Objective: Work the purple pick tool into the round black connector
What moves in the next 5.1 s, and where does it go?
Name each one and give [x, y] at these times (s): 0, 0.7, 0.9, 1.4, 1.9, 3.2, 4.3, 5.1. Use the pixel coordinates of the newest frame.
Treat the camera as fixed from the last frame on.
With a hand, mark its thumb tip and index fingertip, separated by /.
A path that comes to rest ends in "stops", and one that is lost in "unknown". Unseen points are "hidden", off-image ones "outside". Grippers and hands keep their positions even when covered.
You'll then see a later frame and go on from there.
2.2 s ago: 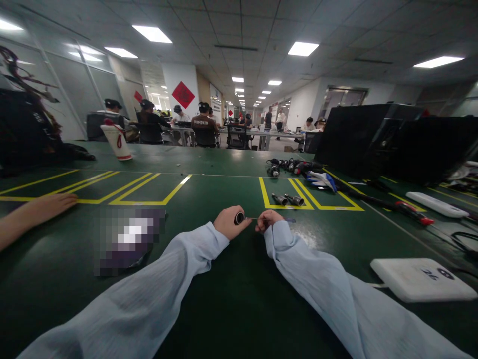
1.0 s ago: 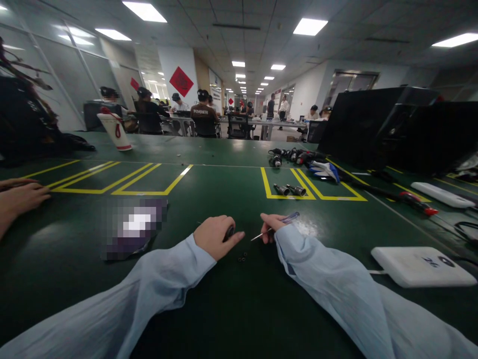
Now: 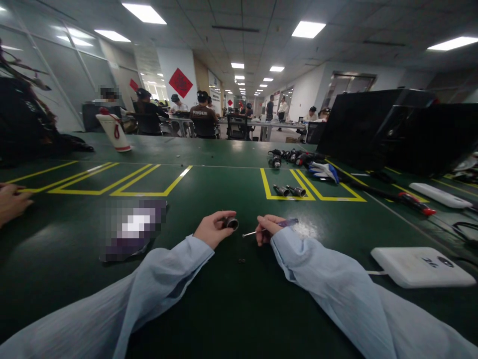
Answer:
purple pick tool: [272, 227] [267, 231] [266, 234] [261, 243] [261, 245] [266, 238] [262, 239] [260, 241]
left hand: [235, 231]/[236, 214] [238, 234]/[240, 215] [238, 233]/[240, 215] [237, 230]/[238, 217] [237, 231]/[240, 218] [236, 226]/[237, 215] [235, 226]/[237, 209] [236, 222]/[239, 214]
right hand: [257, 216]/[258, 231] [250, 227]/[247, 228] [249, 229]/[244, 231] [245, 238]/[238, 239] [245, 239]/[239, 240] [250, 225]/[253, 247] [246, 235]/[241, 233] [245, 236]/[237, 230]

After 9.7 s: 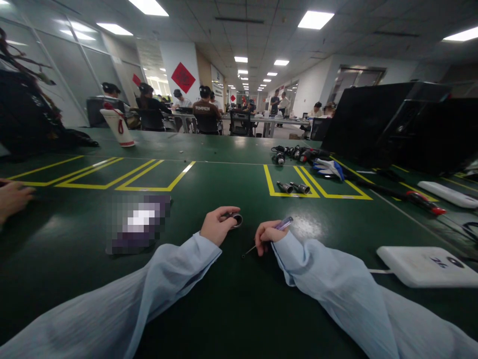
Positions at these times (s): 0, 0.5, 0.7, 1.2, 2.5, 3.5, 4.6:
round black connector: [237, 220] [236, 217] [236, 217] [241, 221] [224, 191] [237, 193] [239, 200]
purple pick tool: [270, 234] [272, 236] [269, 234] [268, 232] [263, 207] [261, 195] [261, 201]
left hand: [237, 221]/[239, 210] [238, 221]/[235, 209] [237, 220]/[234, 209] [242, 224]/[240, 213] [227, 190]/[227, 184] [243, 198]/[239, 195] [245, 203]/[243, 204]
right hand: [262, 238]/[257, 244] [262, 245]/[258, 250] [260, 237]/[254, 240] [253, 228]/[253, 227] [251, 205]/[250, 206] [258, 184]/[252, 195] [253, 199]/[254, 200]

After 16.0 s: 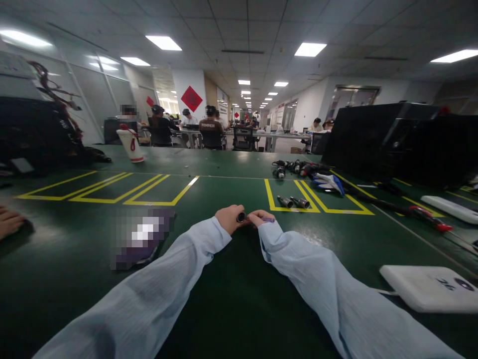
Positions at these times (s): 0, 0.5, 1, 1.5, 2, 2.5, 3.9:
left hand: [249, 221]/[243, 216] [246, 226]/[243, 221] [246, 222]/[241, 221] [245, 224]/[241, 221] [245, 224]/[242, 221] [237, 220]/[244, 216] [248, 227]/[244, 223]

